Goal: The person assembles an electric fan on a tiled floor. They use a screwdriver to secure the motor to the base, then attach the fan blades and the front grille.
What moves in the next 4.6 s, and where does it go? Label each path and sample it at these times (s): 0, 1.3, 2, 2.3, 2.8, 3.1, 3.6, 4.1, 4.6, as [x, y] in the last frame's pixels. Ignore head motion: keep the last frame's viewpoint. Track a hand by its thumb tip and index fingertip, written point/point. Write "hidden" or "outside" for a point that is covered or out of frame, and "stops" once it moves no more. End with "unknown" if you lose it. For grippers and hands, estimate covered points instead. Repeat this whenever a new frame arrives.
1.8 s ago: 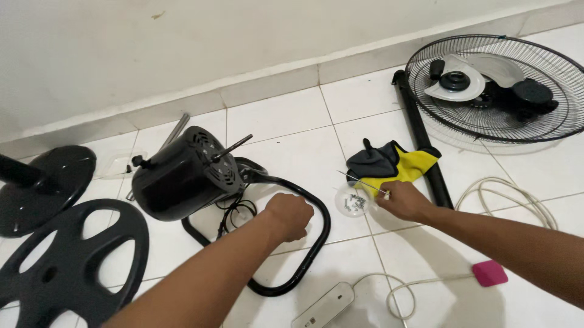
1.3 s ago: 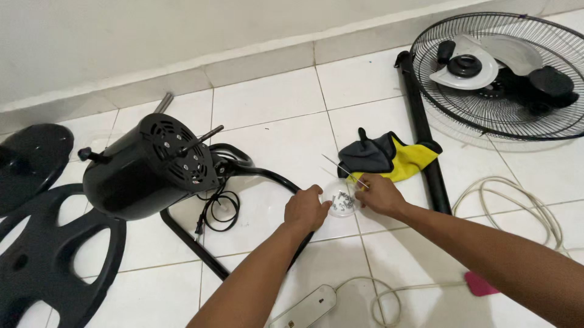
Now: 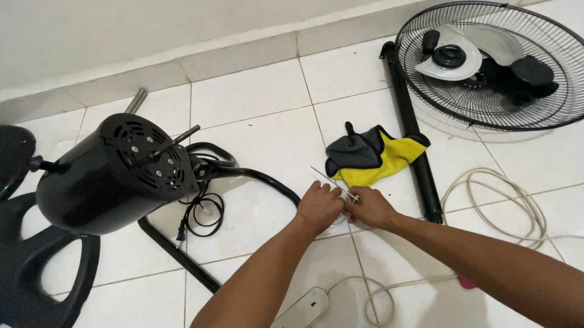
black fan motor on tubular stand: [132, 187] [132, 187] [132, 187] [121, 196] [117, 183] stops
orange-handled screwdriver: [340, 187] [328, 135] [266, 142] [232, 146] [221, 140] [218, 142] [204, 142] [204, 145] [206, 149]
small metal screw: hidden [307, 156] [263, 178] [219, 180] [205, 172] stops
left hand: [332, 208]/[332, 210] [300, 151]/[312, 135] [179, 219]/[162, 209] [68, 185]/[59, 184] [75, 162]/[85, 159] stops
right hand: [344, 205]/[349, 208] [309, 168]/[314, 156] [260, 182]/[267, 183] [224, 178]/[228, 182] [208, 169]/[211, 173] [208, 172]/[210, 174] [203, 168]/[207, 175] [196, 161]/[206, 173] [205, 168]/[208, 173]

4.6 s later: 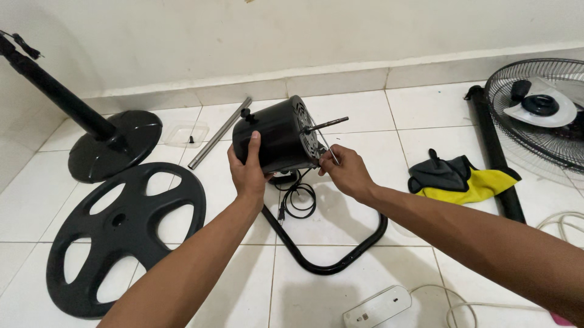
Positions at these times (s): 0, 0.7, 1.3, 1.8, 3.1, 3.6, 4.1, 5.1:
black fan motor on tubular stand: [283, 151] [283, 150] [285, 152] [292, 158] [303, 153] stops
orange-handled screwdriver: [328, 146] [327, 139] [356, 154] [392, 165] [380, 158] stops
left hand: [255, 134]/[246, 137] [255, 134]/[246, 138] [260, 133]/[238, 139] [314, 143]/[269, 101] [306, 134]/[287, 104] stops
right hand: [323, 161]/[323, 165] [324, 154]/[322, 164] [362, 171]/[357, 164] [412, 169]/[406, 161] [404, 161]/[396, 155] [403, 159]/[394, 153] [404, 155]/[394, 151] [400, 149]/[398, 162]

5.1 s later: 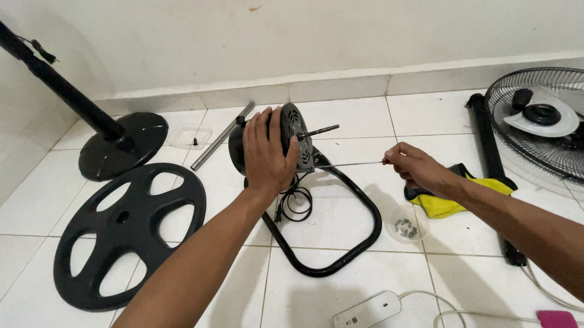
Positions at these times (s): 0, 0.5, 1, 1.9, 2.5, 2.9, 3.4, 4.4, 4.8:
orange-handled screwdriver: [368, 164] [369, 159] [368, 162] [364, 163] [360, 164] [352, 169] [349, 170] [350, 165] [358, 163]
left hand: [294, 138]/[277, 109] [295, 138]/[278, 109] [296, 139]/[278, 109] [294, 138]/[278, 109] [304, 148]/[236, 116] [297, 156]/[236, 117] [296, 157]/[236, 116] [300, 158]/[239, 116] [300, 156]/[229, 124]
right hand: [391, 154]/[390, 167] [389, 154]/[396, 161] [387, 155]/[399, 173] [378, 167]/[379, 162] [369, 168]/[366, 163] [365, 164]/[354, 178] [361, 172]/[354, 176] [362, 168]/[352, 163] [366, 174]/[369, 170]

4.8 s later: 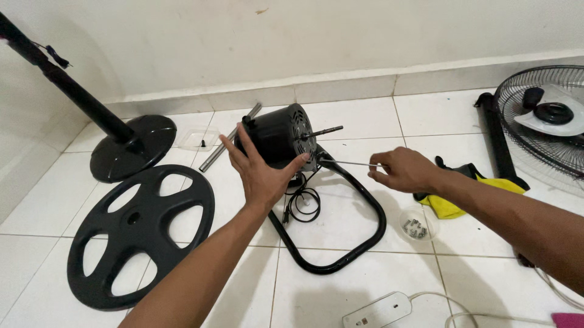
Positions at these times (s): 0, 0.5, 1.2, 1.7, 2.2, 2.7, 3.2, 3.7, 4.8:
black fan motor on tubular stand: [287, 153] [288, 159] [280, 161] [287, 162] [317, 150] [316, 149] [317, 147] [315, 144] [312, 146]
orange-handled screwdriver: [365, 164] [433, 199] [442, 207] [449, 213] stops
left hand: [307, 157]/[236, 125] [343, 265]/[321, 224] [344, 265]/[352, 250] [304, 278]/[323, 264] [282, 182]/[271, 167] [299, 143]/[281, 139] [290, 132]/[282, 130] [297, 111]/[283, 105] [284, 125]/[280, 119]
right hand: [374, 174]/[376, 171] [450, 206]/[449, 204] [397, 206]/[390, 190] [334, 191]/[341, 180] [355, 205]/[354, 194] [344, 188]/[337, 150] [344, 130]/[354, 147] [322, 111]/[323, 93] [351, 149]/[342, 117]

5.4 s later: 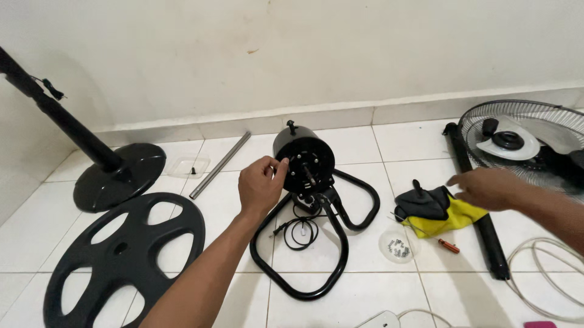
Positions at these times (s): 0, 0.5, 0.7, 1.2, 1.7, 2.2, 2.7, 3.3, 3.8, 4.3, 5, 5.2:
black wire fan grille: [527, 148] [527, 148] [527, 148] [527, 148] [581, 135] [571, 169] [507, 218] [504, 230] stops
silver fan blade: [511, 150] [511, 150] [511, 150] [511, 150] [511, 150] [504, 170] [477, 202] [480, 209] stops
silver fan blade: [550, 137] [550, 137] [550, 137] [550, 137] [550, 137] [569, 157] [551, 207] [560, 215] stops
round black cap: [507, 140] [507, 140] [507, 140] [507, 140] [507, 140] [504, 161] [478, 190] [484, 199] stops
black plastic blade hub: hidden outside outside outside outside outside [535, 245] [532, 261] [532, 261] [528, 260] [547, 243] [549, 255]
left hand: [286, 162]/[279, 173] [317, 173]/[312, 181] [331, 179]/[322, 175] [433, 207]/[428, 203] [398, 213]/[395, 208] [393, 213]/[391, 206] [369, 226]/[368, 218] [342, 260]/[342, 252] [389, 253]/[386, 245] [404, 281]/[401, 271] [407, 289]/[405, 277] [413, 285]/[409, 273]
right hand: [457, 198]/[451, 184] [548, 212]/[551, 208] [550, 225]/[552, 219] [535, 223]/[545, 194] [511, 223]/[524, 191] [485, 213]/[487, 210] [413, 229]/[411, 215] [577, 229]/outside [497, 225]/[497, 212] [513, 283]/[517, 232] [539, 217]/[539, 238] [526, 252]/[529, 238]

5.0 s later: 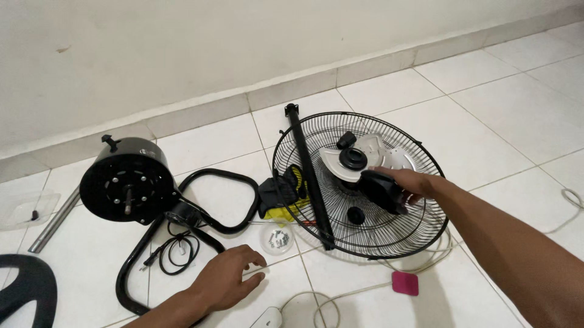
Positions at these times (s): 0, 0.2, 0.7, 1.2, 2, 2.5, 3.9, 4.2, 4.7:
silver fan blade: [351, 169] [351, 169] [351, 169] [351, 169] [351, 169] [315, 153] [236, 220] [265, 250] [256, 237]
round black cap: [353, 159] [353, 159] [353, 159] [353, 159] [353, 159] [324, 150] [274, 211] [254, 225] [247, 219]
black plastic blade hub: [381, 190] [383, 201] [367, 202] [400, 209] [406, 200] stops
left hand: [262, 278]/[264, 265] [268, 271]/[268, 259] [275, 273]/[273, 260] [274, 243]/[272, 228] [274, 236]/[272, 206] [261, 191]/[268, 199] [221, 218]/[228, 228] [227, 213]/[257, 220] [246, 212]/[243, 225]
right hand: [374, 169]/[384, 184] [369, 203]/[377, 187] [363, 215]/[357, 181] [376, 198]/[381, 167] [356, 182]/[348, 154] [337, 175]/[321, 143] [281, 247]/[263, 224] [265, 267]/[246, 232] [374, 199]/[384, 159]

